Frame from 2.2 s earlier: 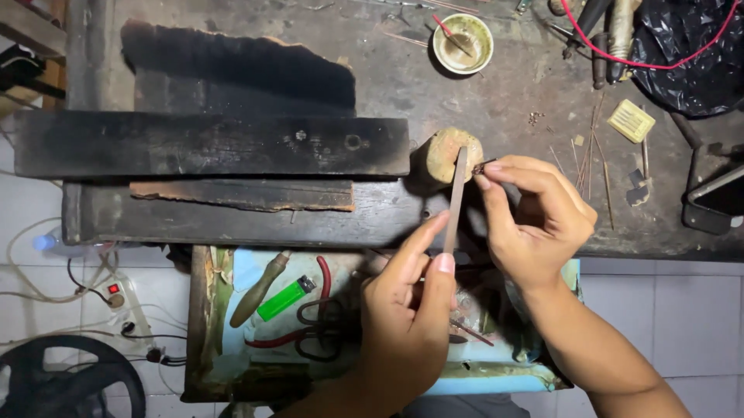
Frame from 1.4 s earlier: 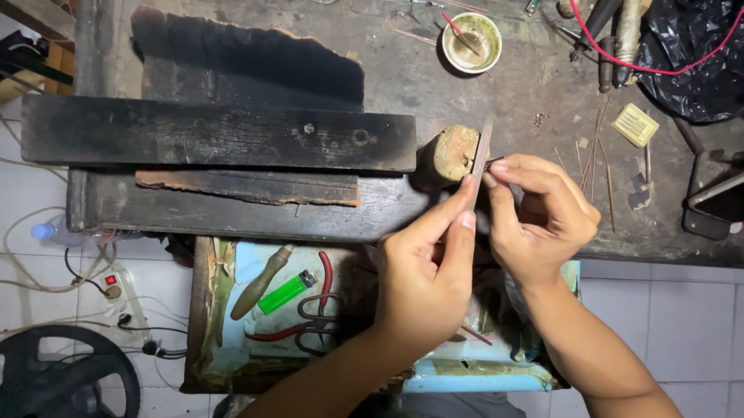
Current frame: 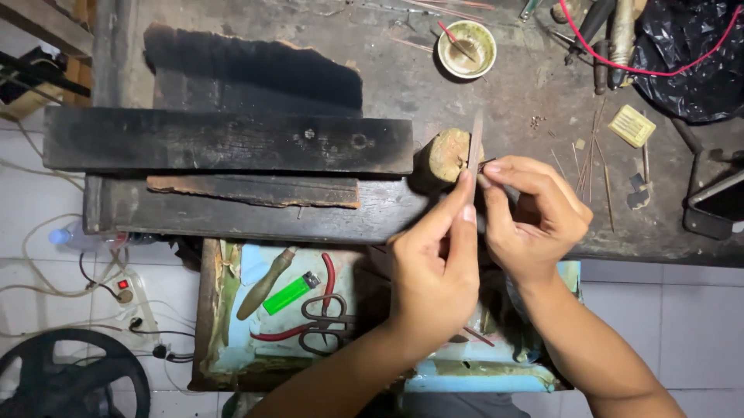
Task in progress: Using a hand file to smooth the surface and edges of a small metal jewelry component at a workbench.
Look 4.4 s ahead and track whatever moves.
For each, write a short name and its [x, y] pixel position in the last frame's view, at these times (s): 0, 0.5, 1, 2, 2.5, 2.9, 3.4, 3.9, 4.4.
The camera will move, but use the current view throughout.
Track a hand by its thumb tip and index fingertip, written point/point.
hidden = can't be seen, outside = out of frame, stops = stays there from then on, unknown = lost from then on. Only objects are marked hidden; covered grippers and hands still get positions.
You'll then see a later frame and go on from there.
flat metal hand file: [473, 163] [453, 208] [462, 208] [466, 178] [463, 197] [458, 206] [458, 193] [459, 174] [466, 144]
left hand: [466, 212]/[468, 176] [440, 265]/[443, 223] [449, 264]/[455, 223] [454, 225]/[465, 190] [458, 247]/[464, 216] [444, 253]/[455, 220] [446, 242]/[454, 207] [450, 217]/[460, 182] [455, 189]/[464, 155]

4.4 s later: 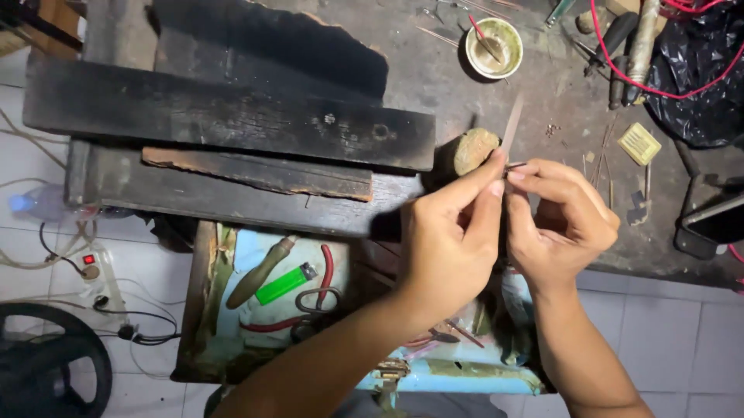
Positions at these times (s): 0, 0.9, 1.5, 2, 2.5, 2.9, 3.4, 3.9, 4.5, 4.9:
flat metal hand file: [507, 144] [510, 139] [489, 188] [493, 199] [501, 174] [494, 197] [482, 200] [482, 163] [489, 167] [508, 144]
left hand: [490, 190]/[501, 155] [496, 177]/[505, 148] [474, 236]/[482, 199] [480, 249]/[489, 214] [485, 220]/[496, 186] [481, 245]/[490, 212] [466, 249]/[476, 217] [463, 218]/[476, 180] [478, 223]/[482, 190] [498, 198]/[500, 164]

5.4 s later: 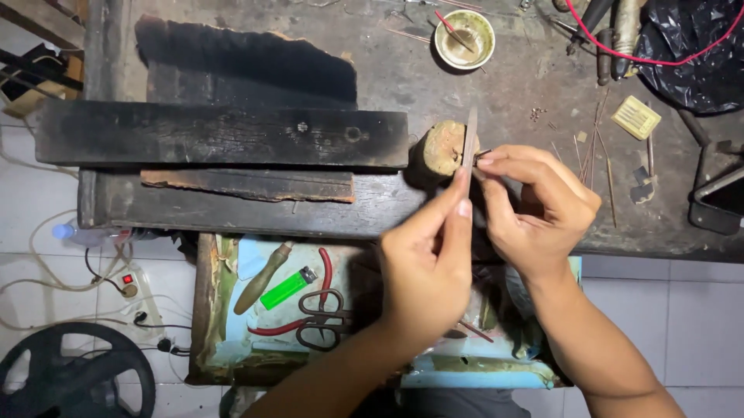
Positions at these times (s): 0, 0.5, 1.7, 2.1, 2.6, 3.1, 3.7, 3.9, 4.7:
flat metal hand file: [467, 160] [456, 178] [471, 137] [495, 166] [495, 180] [505, 193] [496, 187] [495, 187] [492, 180]
small metal jewelry component: [479, 156] [477, 156] [479, 159] [508, 246] [511, 257] [513, 264] [511, 263] [510, 262] [510, 254]
left hand: [463, 208]/[463, 175] [446, 229]/[450, 196] [456, 179]/[469, 142] [490, 243]/[503, 230] [498, 259]/[504, 246] [500, 267]/[509, 257] [505, 268]/[503, 253] [506, 267]/[502, 252] [495, 254]/[500, 244]
right hand: [492, 164]/[487, 169] [490, 162]/[484, 170] [491, 161]/[486, 168] [505, 250]/[517, 252] [508, 260]/[516, 257] [515, 263]/[511, 258] [516, 262]/[505, 253] [514, 262]/[503, 253] [511, 258]/[515, 251]

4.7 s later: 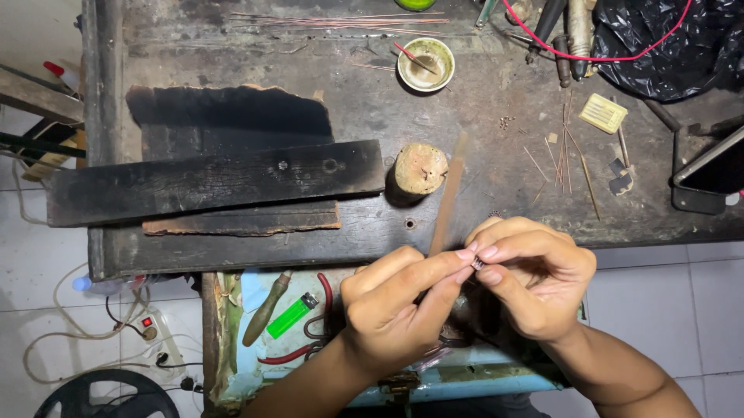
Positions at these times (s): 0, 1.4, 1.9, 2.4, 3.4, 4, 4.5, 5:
flat metal hand file: [449, 197] [425, 175] [422, 194] [419, 201] [414, 224] [420, 212] [419, 191] [420, 175]
small metal jewelry component: [478, 264] [443, 173] stops
left hand: [461, 265]/[462, 256] [417, 214]/[426, 185] [413, 233]/[420, 201] [413, 245]/[417, 208] [404, 272]/[412, 237] [410, 258]/[418, 225] [412, 235]/[417, 198] [412, 220]/[422, 187]
right hand: [483, 267]/[486, 259] [456, 179]/[451, 184] [454, 177]/[451, 184] [455, 179]/[453, 186] [453, 177]/[452, 186] [452, 177]/[451, 187] [458, 179]/[451, 187] [457, 179]/[448, 188]

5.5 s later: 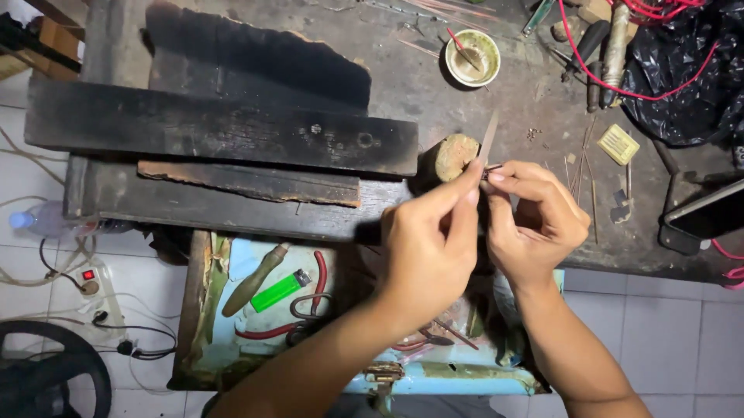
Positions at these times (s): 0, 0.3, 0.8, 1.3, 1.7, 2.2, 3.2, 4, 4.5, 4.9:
flat metal hand file: [484, 157] [469, 198] [475, 179] [480, 164] [476, 169] [482, 150] [464, 162] [475, 154] [469, 164] [484, 148]
left hand: [469, 194]/[481, 165] [454, 241]/[465, 210] [460, 220]/[473, 187] [467, 199]/[479, 168] [465, 209]/[474, 175] [469, 187]/[480, 159] [454, 208]/[460, 172] [465, 189]/[474, 160] [459, 199]/[465, 168] [472, 185]/[480, 155]

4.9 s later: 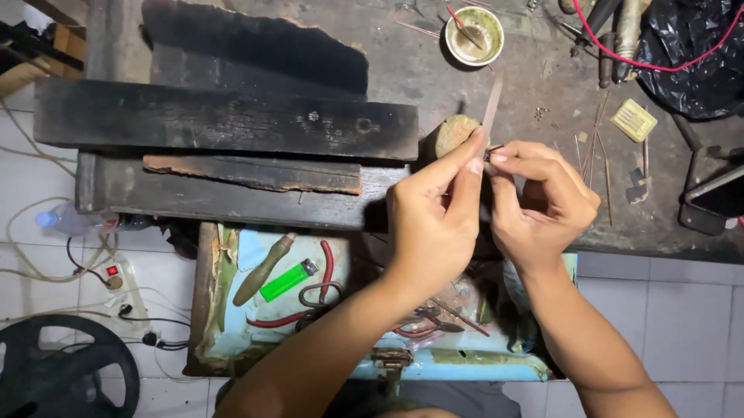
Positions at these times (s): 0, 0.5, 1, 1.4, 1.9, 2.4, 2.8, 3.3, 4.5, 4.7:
flat metal hand file: [486, 128] [465, 152] [460, 132] [469, 144] [480, 154] [480, 166] [492, 143] stops
left hand: [474, 166]/[482, 136] [455, 188]/[464, 152] [449, 175]/[460, 144] [456, 184]/[469, 151] [465, 198]/[474, 167] [469, 212]/[471, 176] [482, 176]/[489, 144] [481, 187]/[484, 151] [484, 178]/[489, 144] [479, 171]/[486, 139]
right hand: [502, 159]/[498, 166] [504, 164]/[495, 166] [504, 165]/[495, 166] [501, 162]/[493, 167] [504, 161]/[499, 168] [513, 164]/[505, 169] [516, 166]/[507, 172] [519, 165]/[509, 171] [522, 167]/[509, 173] [516, 163]/[508, 171]

